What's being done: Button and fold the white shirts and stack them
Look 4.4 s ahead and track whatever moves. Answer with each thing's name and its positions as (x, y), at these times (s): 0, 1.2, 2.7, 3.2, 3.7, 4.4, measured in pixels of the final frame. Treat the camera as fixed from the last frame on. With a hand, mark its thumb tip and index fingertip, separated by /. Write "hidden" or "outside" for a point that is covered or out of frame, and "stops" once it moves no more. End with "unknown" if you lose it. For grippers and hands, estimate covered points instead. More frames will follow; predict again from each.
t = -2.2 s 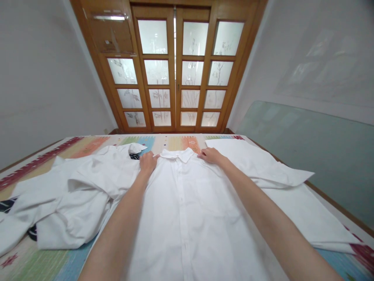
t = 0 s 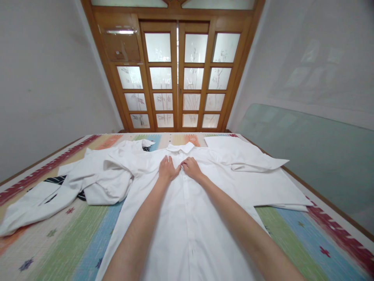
left hand: (180, 165)/(170, 156) (160, 163)/(157, 159) (180, 155)/(179, 154) (178, 154)/(179, 151) (177, 153)/(179, 151) (180, 156)/(180, 157)
right hand: (183, 164)/(181, 166) (194, 181)/(199, 167) (185, 207)/(188, 205) (186, 208)/(188, 207) (184, 208)/(187, 207) (186, 226)/(186, 219)

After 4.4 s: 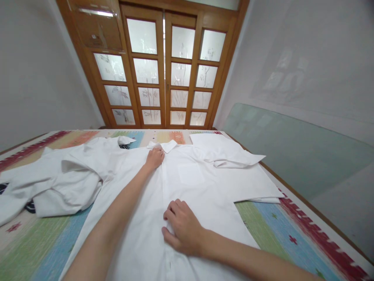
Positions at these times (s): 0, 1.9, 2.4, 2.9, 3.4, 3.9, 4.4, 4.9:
left hand: (163, 154)/(163, 155) (167, 199)/(172, 183) (161, 166)/(164, 163) (157, 165)/(154, 155) (156, 145)/(156, 145) (156, 151)/(153, 144) (155, 150)/(152, 142) (157, 152)/(155, 142)

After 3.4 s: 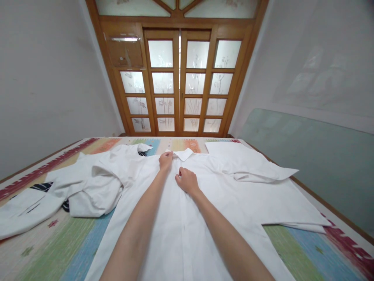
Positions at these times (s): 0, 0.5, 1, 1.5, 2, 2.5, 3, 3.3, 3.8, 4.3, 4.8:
left hand: (172, 153)/(172, 153) (171, 158)/(168, 152) (171, 158)/(168, 150) (172, 160)/(171, 150) (171, 163)/(171, 160) (173, 175)/(176, 175) (177, 172)/(179, 172) stops

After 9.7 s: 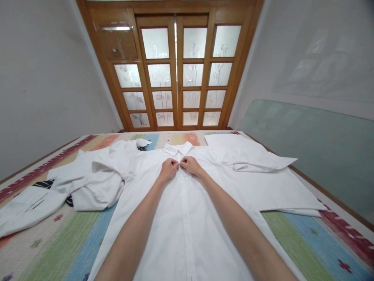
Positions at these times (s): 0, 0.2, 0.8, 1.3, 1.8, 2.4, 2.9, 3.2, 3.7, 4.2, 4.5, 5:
left hand: (177, 164)/(178, 165) (176, 164)/(178, 166) (176, 165)/(178, 163) (174, 167)/(178, 165) (177, 172)/(179, 167) (177, 172)/(179, 171) (174, 178)/(180, 177) (180, 187)/(184, 187) (181, 188)/(181, 189) (181, 186)/(181, 185) (184, 186)/(178, 182) (184, 186)/(178, 184)
right hand: (181, 165)/(180, 167) (181, 164)/(180, 166) (181, 164)/(180, 164) (181, 169)/(178, 162) (179, 178)/(181, 166) (180, 188)/(183, 182) (180, 183)/(184, 184) (185, 183)/(185, 190) stops

